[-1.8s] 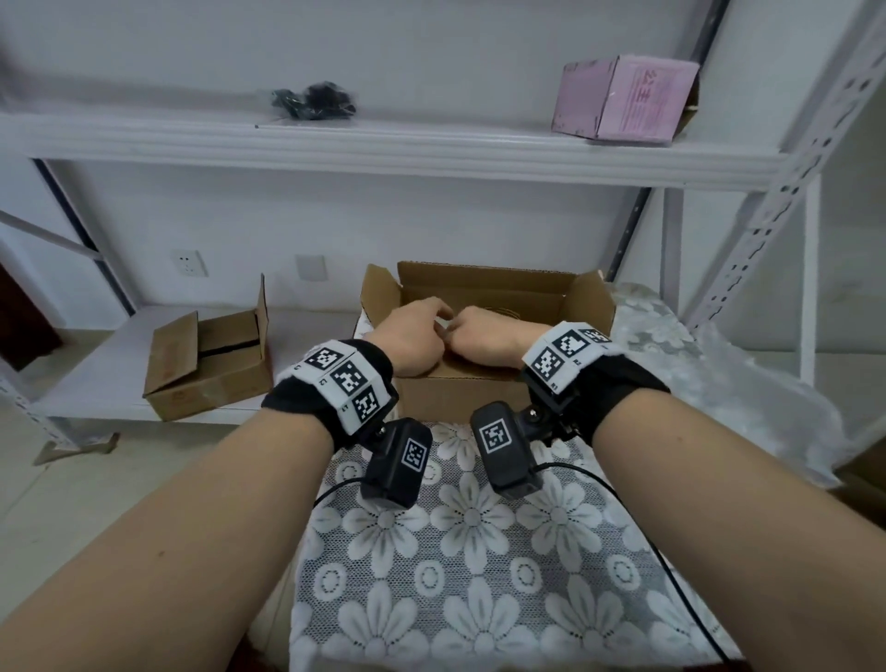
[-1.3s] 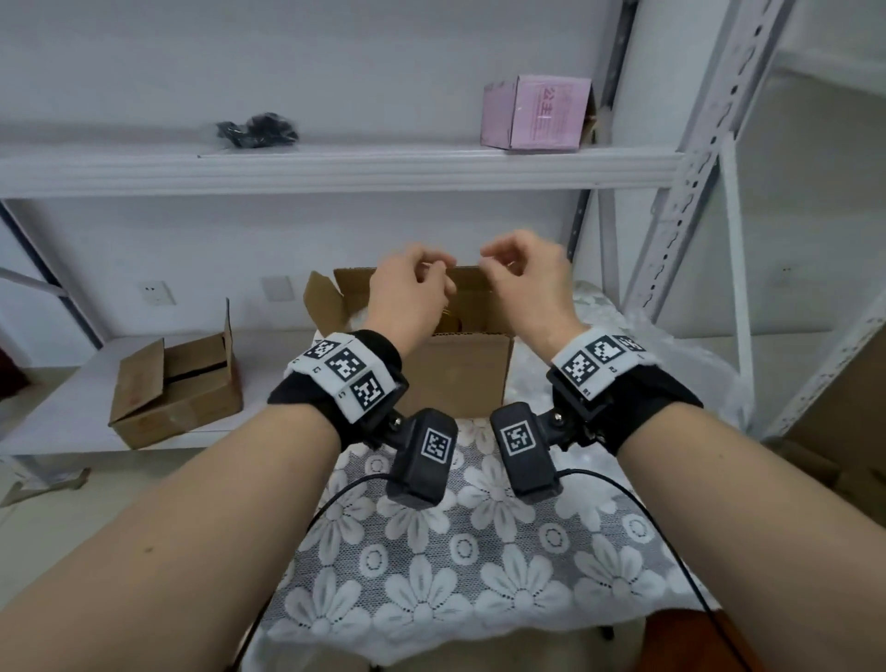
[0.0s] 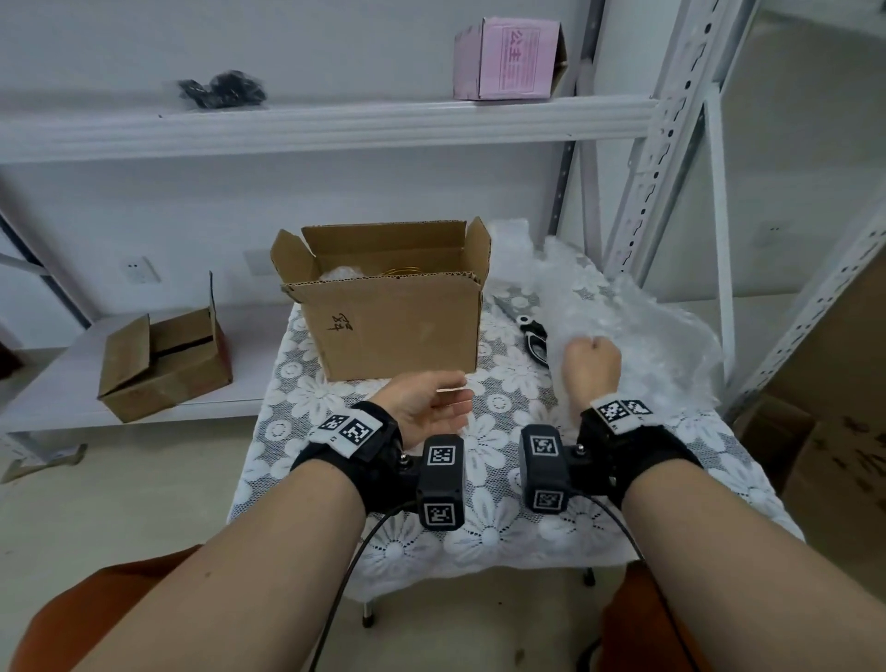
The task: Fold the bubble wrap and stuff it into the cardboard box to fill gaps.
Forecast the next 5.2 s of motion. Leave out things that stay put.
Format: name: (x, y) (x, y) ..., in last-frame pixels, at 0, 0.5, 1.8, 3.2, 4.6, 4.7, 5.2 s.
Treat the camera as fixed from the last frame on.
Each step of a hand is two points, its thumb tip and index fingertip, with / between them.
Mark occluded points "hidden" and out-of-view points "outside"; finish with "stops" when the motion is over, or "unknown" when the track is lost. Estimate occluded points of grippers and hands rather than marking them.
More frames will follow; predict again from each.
clear bubble wrap sheet: (630, 339) (552, 363) (427, 410) (429, 400) (423, 399) (420, 410) (417, 419)
left hand: (466, 379)/(467, 387) (505, 357)/(486, 350) (367, 374)/(386, 339) (440, 416)/(410, 428) (411, 409)/(416, 405) (399, 402)/(388, 423) (398, 384)/(387, 385)
right hand: (581, 342)/(569, 352) (543, 331)/(528, 336) (494, 368)/(507, 346) (459, 404)/(479, 421) (458, 425)/(455, 419) (452, 417)/(457, 428) (459, 385)/(466, 398)

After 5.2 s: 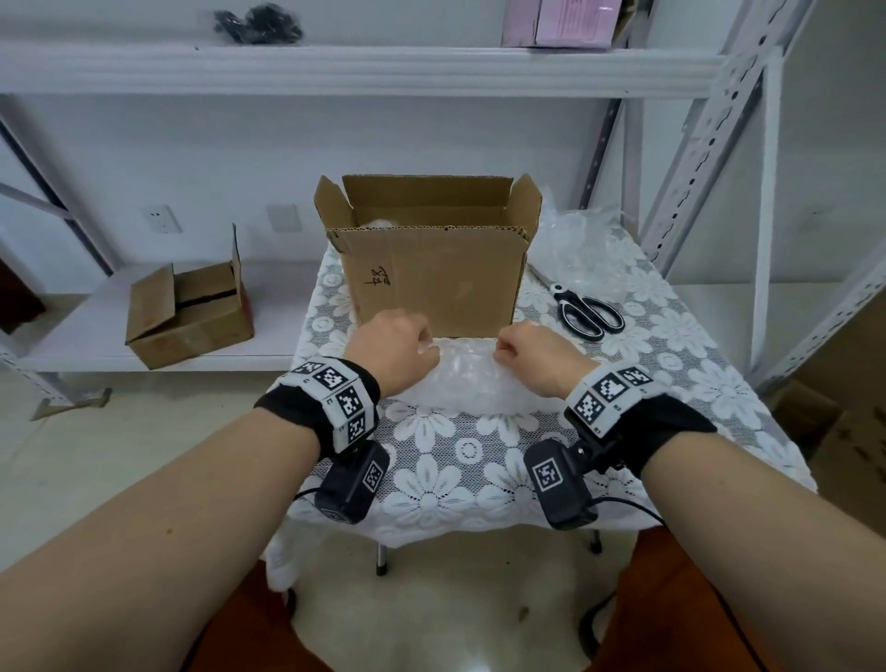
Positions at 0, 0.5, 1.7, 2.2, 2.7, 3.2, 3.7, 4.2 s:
clear bubble wrap sheet: (465, 374) (459, 375) (509, 308) (485, 313) (451, 329) (440, 332) (457, 330) (483, 253)
left hand: (437, 342)/(425, 342) (431, 350)/(411, 333) (493, 310)/(426, 211) (466, 312)/(465, 303) (399, 307)/(415, 314) (418, 263)/(456, 302) (472, 330)/(464, 317) (494, 258)/(458, 228)
right hand: (497, 347)/(503, 361) (482, 356)/(494, 339) (496, 320)/(498, 309) (474, 329)/(467, 313) (511, 251)/(475, 276) (461, 327)/(458, 306) (455, 302)/(474, 309) (484, 245)/(482, 241)

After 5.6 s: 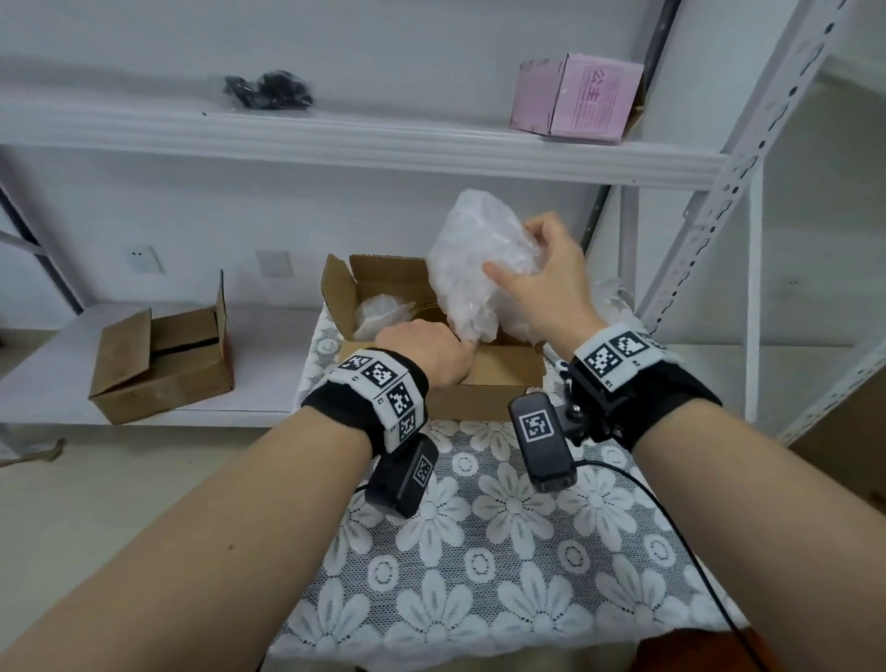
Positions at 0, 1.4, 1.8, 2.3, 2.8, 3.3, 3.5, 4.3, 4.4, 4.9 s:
clear bubble wrap sheet: (478, 263) (478, 310) (474, 302) (472, 312) (467, 314) (473, 318) (472, 314) stops
small bubble wrap wad: (381, 314) (381, 314) (381, 314) (381, 314) (381, 314) (381, 314) (367, 311) (400, 306) stops
left hand: (477, 331)/(436, 355) (453, 328)/(462, 311) (460, 333)/(468, 318) (470, 333)/(461, 327) (456, 335)/(461, 331) (452, 334)/(456, 325) (446, 295)/(457, 271) (406, 325)/(390, 313) (406, 320)/(392, 320) (412, 317)/(391, 324)
right hand: (486, 266)/(514, 242) (489, 273)/(474, 264) (454, 324)/(445, 250) (470, 318)/(458, 285) (480, 327)/(483, 337) (474, 335)/(465, 313) (487, 325)/(481, 323) (489, 319)/(488, 300) (489, 312)/(488, 302) (458, 331)/(474, 323)

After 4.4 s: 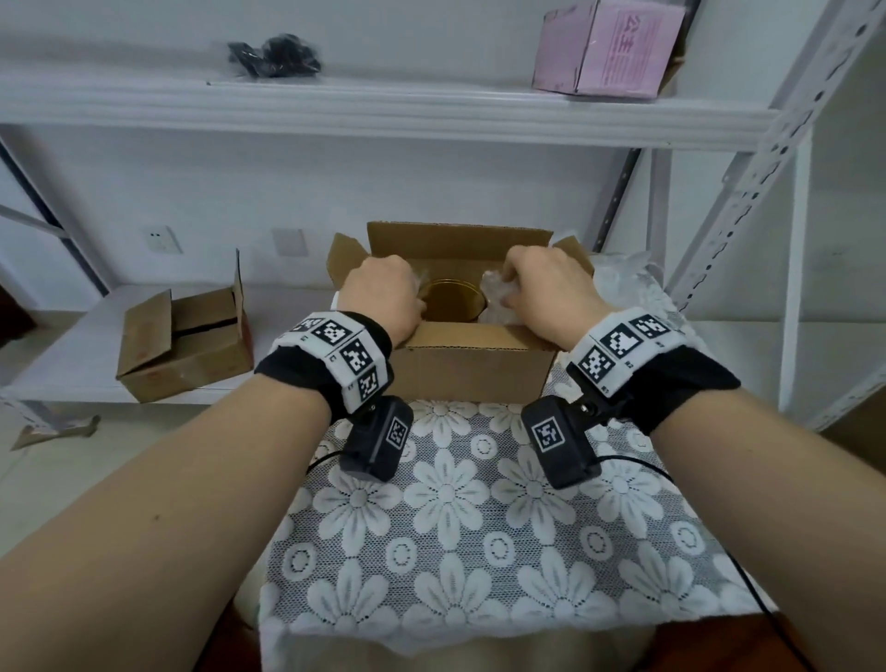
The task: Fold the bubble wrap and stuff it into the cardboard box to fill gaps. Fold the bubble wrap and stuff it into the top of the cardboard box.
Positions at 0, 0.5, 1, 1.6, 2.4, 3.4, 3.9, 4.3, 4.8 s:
clear bubble wrap sheet: (622, 277) (622, 277) (622, 277) (622, 277) (622, 277) (622, 277) (626, 323) (638, 402) (569, 444)
left hand: (420, 298)/(407, 299) (427, 295)/(406, 303) (436, 298)/(429, 277) (448, 306)/(426, 302) (609, 289)/(626, 297) (637, 376)/(631, 380) (637, 372)/(609, 384) (571, 426)/(588, 412) (535, 466)/(511, 455)
right hand: (508, 289)/(507, 279) (475, 310)/(492, 301) (494, 293)/(492, 291) (477, 312)/(488, 314) (625, 294)/(602, 300) (633, 329)/(627, 333) (641, 357)/(641, 344) (623, 435)/(619, 437) (547, 528)/(542, 421)

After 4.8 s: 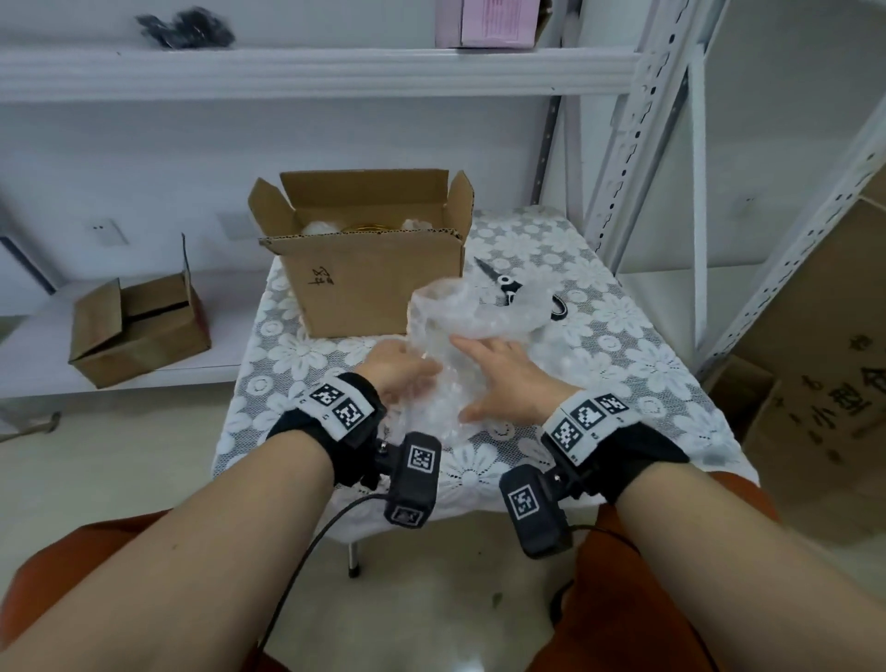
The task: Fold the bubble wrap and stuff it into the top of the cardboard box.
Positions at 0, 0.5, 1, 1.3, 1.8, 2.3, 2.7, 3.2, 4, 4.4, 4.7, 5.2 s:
clear bubble wrap sheet: (464, 339) (450, 355) (451, 359) (458, 371) (451, 387) (450, 386) (459, 387) (440, 384) (429, 367) (439, 370) (435, 369) (439, 348)
left hand: (446, 369)/(429, 367) (445, 416)/(445, 358) (433, 439)/(417, 384) (454, 359)/(466, 298) (421, 358)/(447, 332) (398, 417)/(436, 350) (440, 463)/(442, 365) (387, 422)/(425, 376) (397, 348)/(429, 328) (424, 419)/(444, 350) (431, 396)/(437, 347) (395, 355)/(395, 331)
right hand: (457, 418)/(452, 333) (441, 437)/(443, 356) (482, 432)/(473, 369) (477, 432)/(464, 374) (471, 351)/(443, 320) (479, 384)/(480, 340) (478, 385)/(505, 344) (482, 381)/(465, 385) (449, 351)/(468, 370) (456, 354)/(473, 354) (430, 349)/(425, 334) (487, 366)/(475, 349)

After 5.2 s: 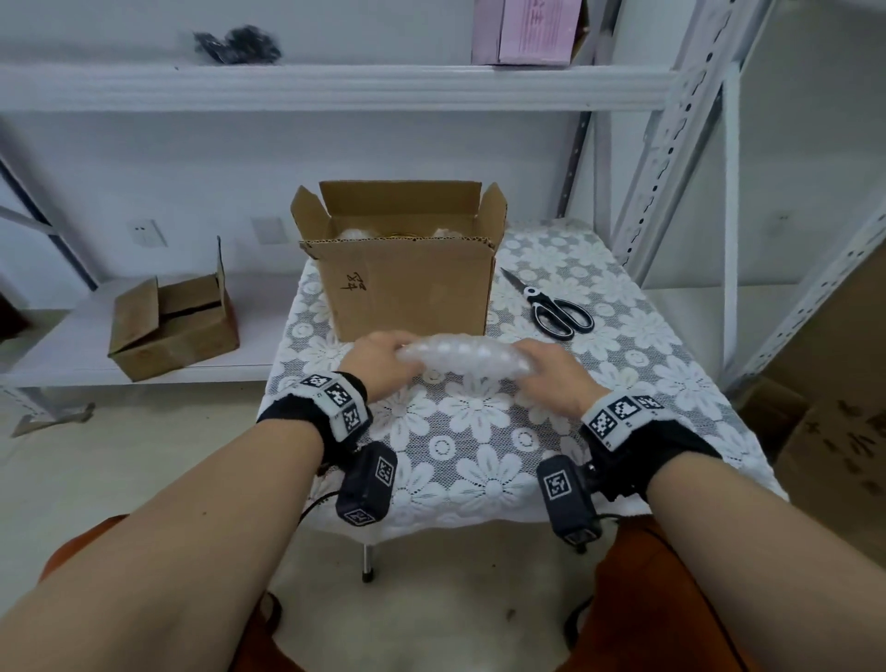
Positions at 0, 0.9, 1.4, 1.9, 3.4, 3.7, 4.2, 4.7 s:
clear bubble wrap sheet: (467, 358) (465, 334) (444, 347) (434, 345) (380, 209) (378, 187) (387, 210) (375, 212)
left hand: (422, 363)/(422, 338) (433, 302)/(404, 297) (416, 344)/(406, 334) (428, 364)/(444, 316) (365, 199)/(358, 209) (362, 172)/(378, 193) (318, 186)/(281, 162) (329, 210)/(350, 201)
right hand: (513, 377)/(501, 360) (514, 338)/(504, 344) (467, 354)/(474, 282) (426, 386)/(435, 312) (456, 222)/(470, 198) (410, 231)/(378, 164) (439, 199)/(402, 183) (419, 201)/(381, 184)

